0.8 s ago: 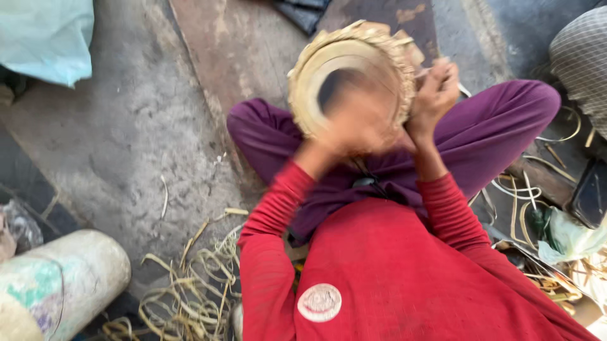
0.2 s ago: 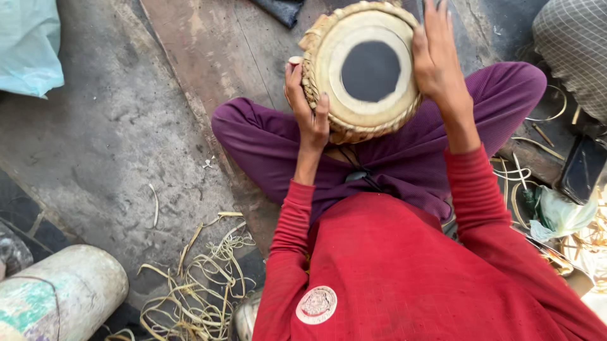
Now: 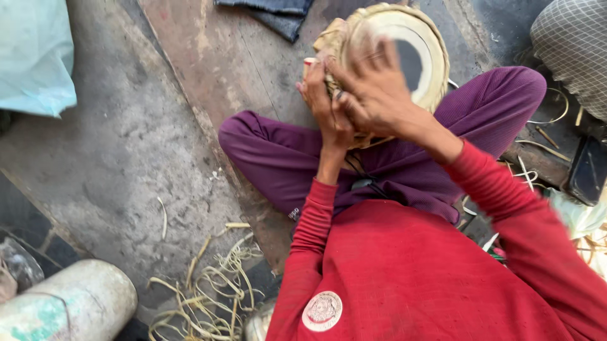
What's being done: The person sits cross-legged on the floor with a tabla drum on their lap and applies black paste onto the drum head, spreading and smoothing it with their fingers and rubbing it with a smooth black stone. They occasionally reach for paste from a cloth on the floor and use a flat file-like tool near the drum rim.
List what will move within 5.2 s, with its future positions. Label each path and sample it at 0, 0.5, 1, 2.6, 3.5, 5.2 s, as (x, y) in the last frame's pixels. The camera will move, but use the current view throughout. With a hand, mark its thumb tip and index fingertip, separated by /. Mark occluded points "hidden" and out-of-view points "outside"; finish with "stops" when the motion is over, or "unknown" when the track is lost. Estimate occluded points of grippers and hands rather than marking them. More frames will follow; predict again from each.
tabla drum: (391, 66) (403, 70) (385, 73) (380, 86) (354, 59) hidden
left hand: (336, 91)/(320, 65) (354, 86)/(338, 57) (339, 102)/(320, 73) (449, 171)/(432, 118) unknown
right hand: (373, 71)/(364, 45) (384, 56)/(377, 29) (361, 74)/(371, 32) (483, 83)/(474, 87) (428, 51)/(414, 32) (403, 179)/(431, 143)

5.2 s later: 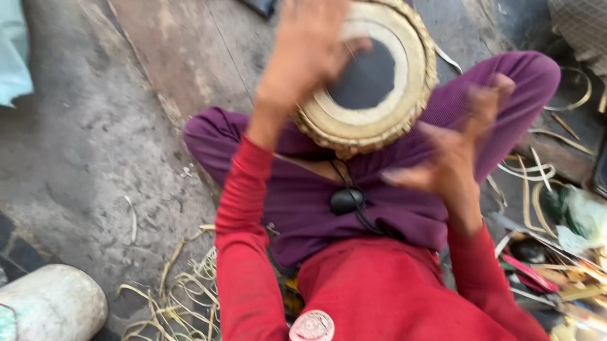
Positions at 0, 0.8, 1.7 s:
smooth black stone: (346, 200) (339, 201) (469, 159)
right hand: (393, 174)/(426, 129) (350, 217)/(342, 197) (450, 173)/(474, 138)

